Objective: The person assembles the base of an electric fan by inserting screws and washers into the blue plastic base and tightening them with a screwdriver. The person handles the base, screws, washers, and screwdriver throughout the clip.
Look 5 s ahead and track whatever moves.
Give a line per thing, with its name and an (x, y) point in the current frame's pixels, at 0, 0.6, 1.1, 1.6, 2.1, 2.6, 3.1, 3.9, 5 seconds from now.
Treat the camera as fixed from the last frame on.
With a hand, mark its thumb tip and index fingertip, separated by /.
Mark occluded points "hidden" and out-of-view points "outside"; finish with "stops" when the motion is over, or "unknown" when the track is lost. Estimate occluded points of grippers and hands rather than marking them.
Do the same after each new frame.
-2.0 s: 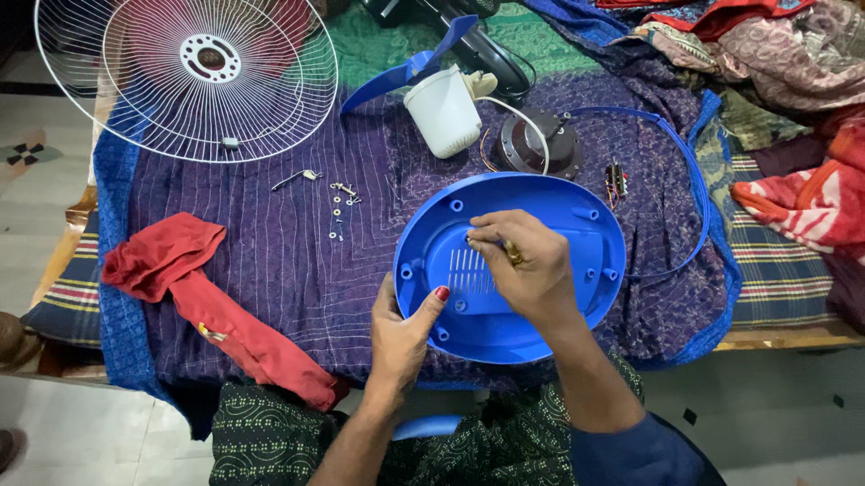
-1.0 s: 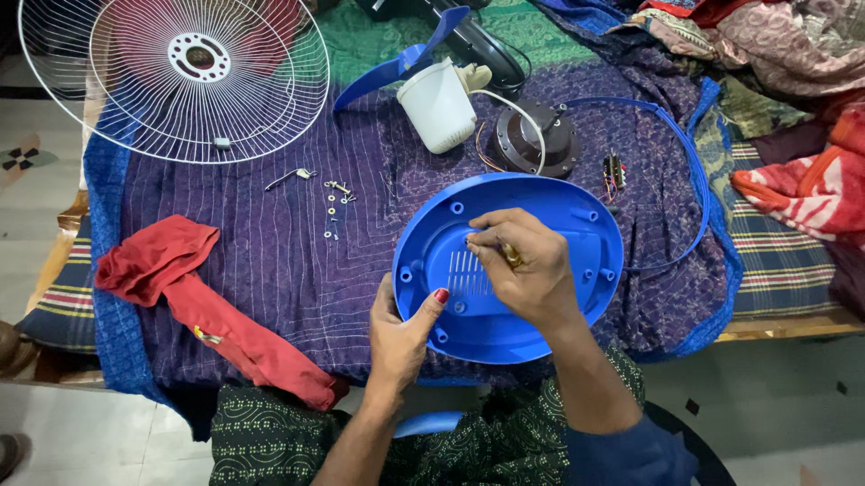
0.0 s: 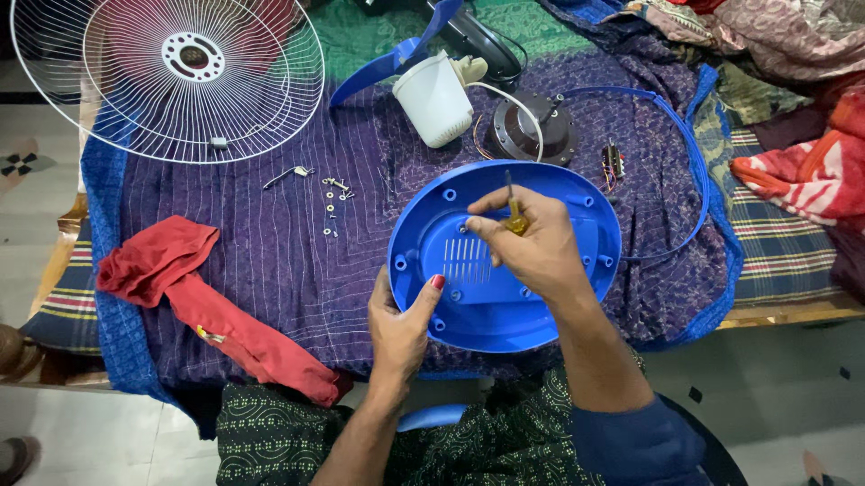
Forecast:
yellow-handled screwdriver: (515, 216) (494, 253) (488, 254) (497, 244) (502, 255) (503, 267) (519, 259) (507, 259) (516, 236)
right hand: (473, 222)/(476, 212) (464, 244)/(472, 229) (472, 249)/(477, 236) (472, 237)/(479, 231) (475, 240)/(479, 226) (481, 241)/(487, 230) (483, 239)/(486, 230) (476, 239)/(478, 231) (473, 234)/(479, 227)

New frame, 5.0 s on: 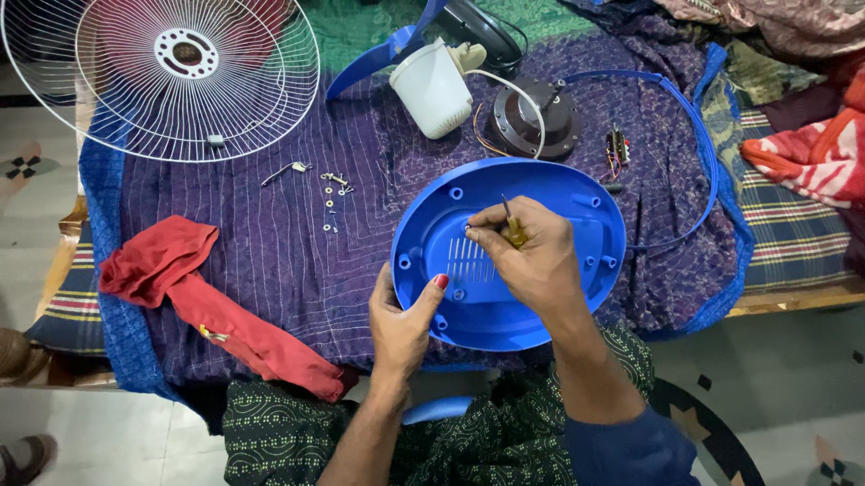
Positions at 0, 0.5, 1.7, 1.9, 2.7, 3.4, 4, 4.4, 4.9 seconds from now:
blue oval plastic fan base: (508, 254) (499, 246) (503, 232) (504, 218) (505, 203) (505, 202) (505, 197) (499, 185) (497, 171)
yellow-handled screwdriver: (515, 231) (530, 239) (521, 218) (510, 197) (478, 150) (473, 151) (467, 143) (451, 126) (439, 112)
small silver screw: (468, 225) (451, 218) (453, 202) (449, 194) (433, 188) (433, 187) (433, 180) (425, 172) (423, 155)
left hand: (441, 279)/(426, 260) (427, 271)/(415, 252) (434, 259)/(417, 237) (435, 257)/(405, 226) (435, 250)/(428, 227) (437, 249)/(429, 225) (436, 246)/(430, 222) (432, 235)/(424, 211) (415, 201)/(376, 161)
right hand: (471, 230)/(477, 222) (520, 253)/(503, 196) (511, 221)/(523, 196) (500, 203)/(538, 162) (465, 159)/(497, 108) (458, 162)/(487, 112) (456, 156)/(481, 102) (443, 140)/(473, 94) (432, 123)/(454, 84)

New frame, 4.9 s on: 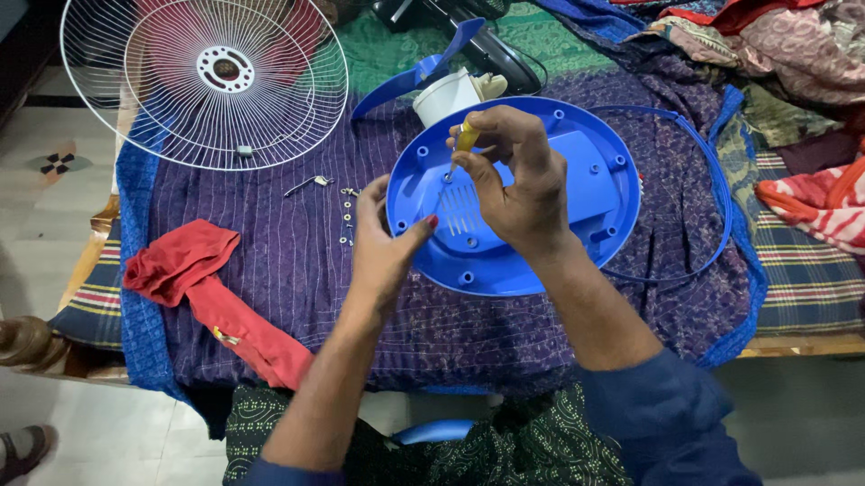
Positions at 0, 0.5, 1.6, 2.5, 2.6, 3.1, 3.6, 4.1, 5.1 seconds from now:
blue oval plastic fan base: (514, 196) (518, 194) (516, 191) (514, 187) (518, 189) (518, 191) (517, 190) (515, 189) (522, 264)
yellow-handled screwdriver: (465, 139) (491, 109) (480, 106) (493, 97) (491, 100) (487, 111) (478, 106) (481, 107) (573, 223)
small silver screw: (447, 177) (458, 165) (455, 164) (450, 163) (456, 165) (458, 166) (456, 166) (461, 165) hidden
left hand: (433, 219)/(398, 180) (442, 200)/(429, 167) (441, 197)/(423, 167) (440, 197)/(421, 166) (443, 199)/(421, 167) (445, 201)/(422, 168) (444, 200)/(424, 168) (443, 199)/(431, 169) (481, 267)/(481, 212)
right hand: (457, 148)/(481, 114) (480, 123)/(514, 79) (470, 110)/(493, 72) (478, 108)/(516, 69) (486, 110)/(517, 70) (476, 121)/(505, 83) (462, 118)/(493, 80) (456, 125)/(492, 78) (536, 245)/(562, 202)

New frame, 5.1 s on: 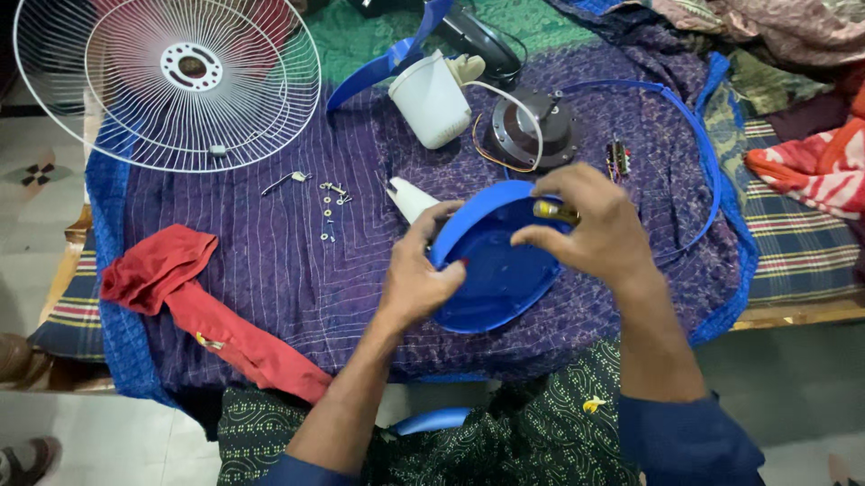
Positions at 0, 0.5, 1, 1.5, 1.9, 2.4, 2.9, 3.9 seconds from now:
blue oval plastic fan base: (500, 257) (485, 254) (469, 254) (470, 249) (467, 250) (468, 249) (463, 247) (459, 249)
yellow-handled screwdriver: (551, 211) (525, 231) (523, 254) (523, 252) (522, 253) (521, 257) (517, 256) (519, 268)
left hand: (459, 261)/(457, 203) (451, 282)/(440, 211) (510, 414)/(523, 367) (516, 401)/(531, 381) (401, 310)/(401, 299) (304, 217)/(303, 211) (326, 231)/(323, 223) (384, 305)/(386, 306)
right hand: (513, 236)/(539, 189) (519, 227)/(522, 215) (526, 234)/(519, 223) (523, 234)/(517, 224) (521, 233)/(516, 225) (518, 231)/(515, 225) (515, 231)/(508, 225) (508, 241)/(504, 237)

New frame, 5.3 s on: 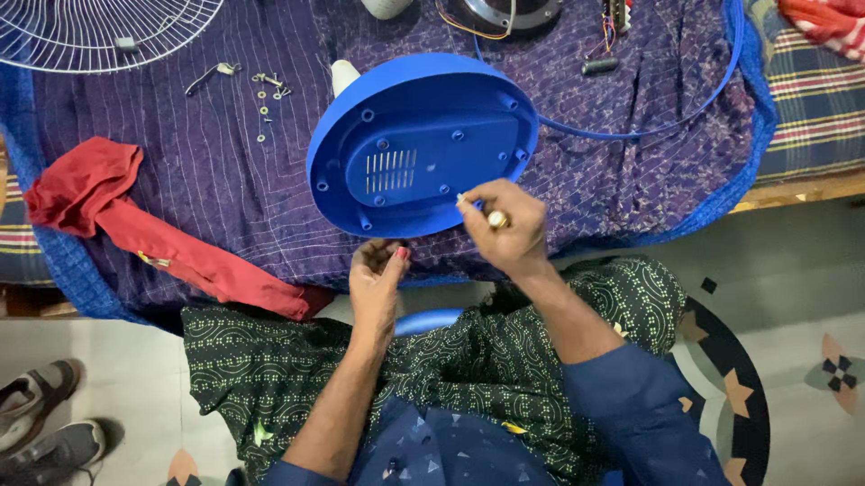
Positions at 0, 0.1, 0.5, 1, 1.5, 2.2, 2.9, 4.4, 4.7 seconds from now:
blue oval plastic fan base: (423, 146) (426, 146) (442, 138) (458, 119) (401, 104) (409, 127) (410, 132) (426, 130) (428, 131)
yellow-handled screwdriver: (497, 219) (511, 204) (515, 172) (523, 153) (500, 200) (475, 223) (476, 227) (455, 207) (470, 186)
small silver screw: (383, 143) (385, 143) (417, 123) (449, 84) (343, 45) (358, 72) (358, 85) (396, 78) (400, 77)
small silver screw: (461, 197) (474, 185) (482, 162) (487, 145) (453, 177) (433, 201) (436, 204) (439, 196) (444, 198)
left hand: (401, 248)/(388, 238) (401, 248)/(380, 229) (433, 232)/(414, 199) (451, 198)/(426, 166) (372, 205)/(370, 166) (393, 231)/(387, 187) (394, 238)/(395, 191) (416, 235)/(417, 194) (414, 236)/(415, 193)
right hand: (465, 203)/(471, 197) (477, 188)/(484, 184) (485, 163)/(491, 160) (489, 148)/(491, 150) (462, 188)/(469, 178) (439, 207)/(448, 196) (442, 212)/(451, 201) (456, 207)/(451, 195) (448, 193)/(459, 176)

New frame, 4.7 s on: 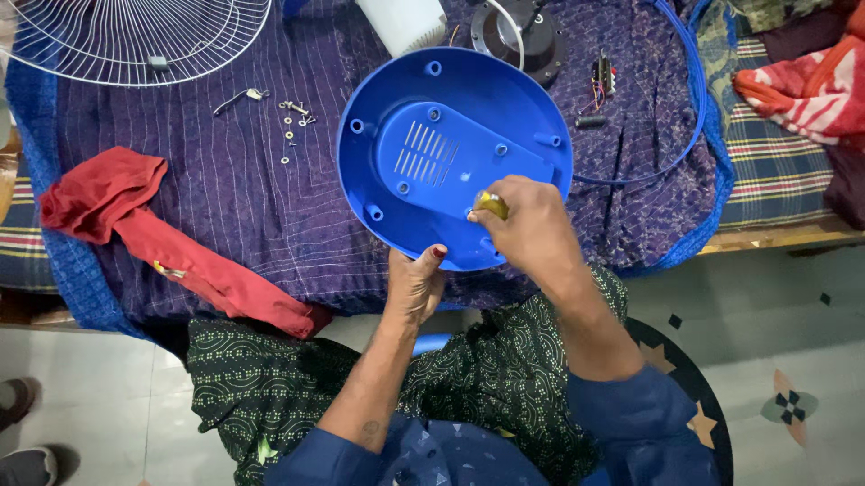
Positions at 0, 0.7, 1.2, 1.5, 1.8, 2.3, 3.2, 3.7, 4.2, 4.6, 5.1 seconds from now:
blue oval plastic fan base: (454, 159) (451, 148) (435, 141) (440, 141) (439, 137) (441, 136) stops
yellow-handled screwdriver: (492, 205) (507, 194) (566, 165) (555, 180) (530, 186) (520, 182) (511, 183) (507, 182) (495, 178) (494, 179) (491, 186)
small silver screw: (435, 113) (420, 92) (391, 80) (393, 78) (389, 73) (389, 70) (396, 69) (398, 69) (402, 72) stops
small silver screw: (470, 213) (468, 207) (455, 196) (456, 195) (449, 201) stops
left hand: (440, 248)/(436, 213) (425, 240)/(429, 205) (407, 234)/(413, 203) (405, 233)/(416, 204) (399, 226)/(414, 201) (402, 222)/(414, 202) (405, 222)/(419, 198) stops
right hand: (473, 210)/(482, 197) (472, 209)/(484, 199) (572, 165)/(548, 140) (545, 178)/(564, 148) (525, 192)/(575, 156) (514, 192)/(554, 159) (512, 185)/(539, 162) (510, 185)/(533, 162) (483, 190)/(514, 149) (485, 190)/(519, 152) (487, 193)/(516, 172)

